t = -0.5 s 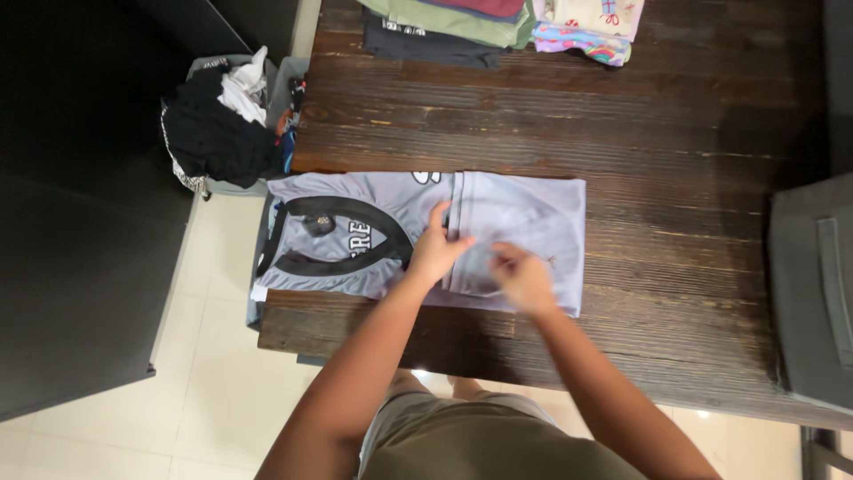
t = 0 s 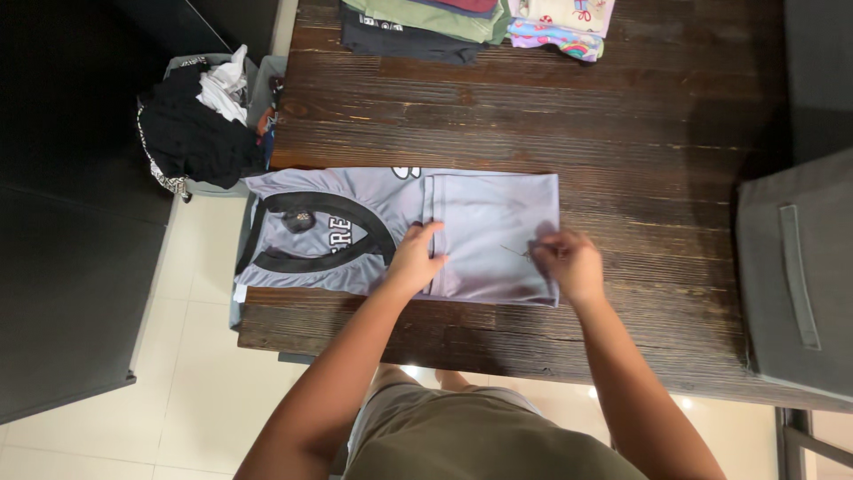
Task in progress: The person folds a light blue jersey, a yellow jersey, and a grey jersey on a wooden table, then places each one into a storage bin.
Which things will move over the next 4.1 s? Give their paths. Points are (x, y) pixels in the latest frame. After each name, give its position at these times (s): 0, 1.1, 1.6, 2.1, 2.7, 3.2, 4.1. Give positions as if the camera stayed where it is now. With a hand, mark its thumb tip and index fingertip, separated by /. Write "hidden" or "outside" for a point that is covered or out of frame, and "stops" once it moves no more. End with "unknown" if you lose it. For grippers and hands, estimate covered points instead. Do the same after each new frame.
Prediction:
grey jersey with black trim: (403, 235) (417, 242) (418, 237) (358, 219) (346, 216) stops
left hand: (443, 257)/(440, 226) (572, 268)/(575, 267) (543, 243)/(556, 243) (423, 215)/(439, 212) (298, 218)/(294, 203) (287, 217)/(293, 171) (290, 242)/(279, 232)
right hand: (543, 250)/(550, 239) (709, 414)/(703, 396) (606, 269)/(603, 257) (524, 172)/(502, 181) (394, 219)/(404, 218) (380, 217)/(391, 213) (295, 181)/(286, 176)

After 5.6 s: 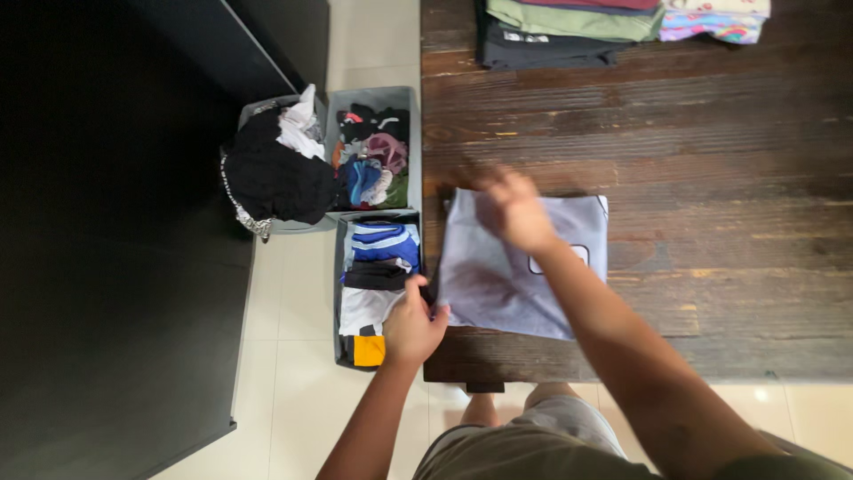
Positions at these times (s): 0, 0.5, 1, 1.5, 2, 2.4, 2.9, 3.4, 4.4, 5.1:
grey jersey with black trim: (522, 264) (520, 268) (557, 304) (818, 405) outside outside outside outside outside outside
left hand: (445, 309)/(425, 286) (529, 305)/(511, 268) (555, 273)/(540, 255) (827, 329)/(834, 309) outside outside outside outside outside outside
right hand: (496, 208)/(483, 182) (572, 264)/(565, 257) (601, 368)/(571, 311) outside outside outside outside outside outside outside

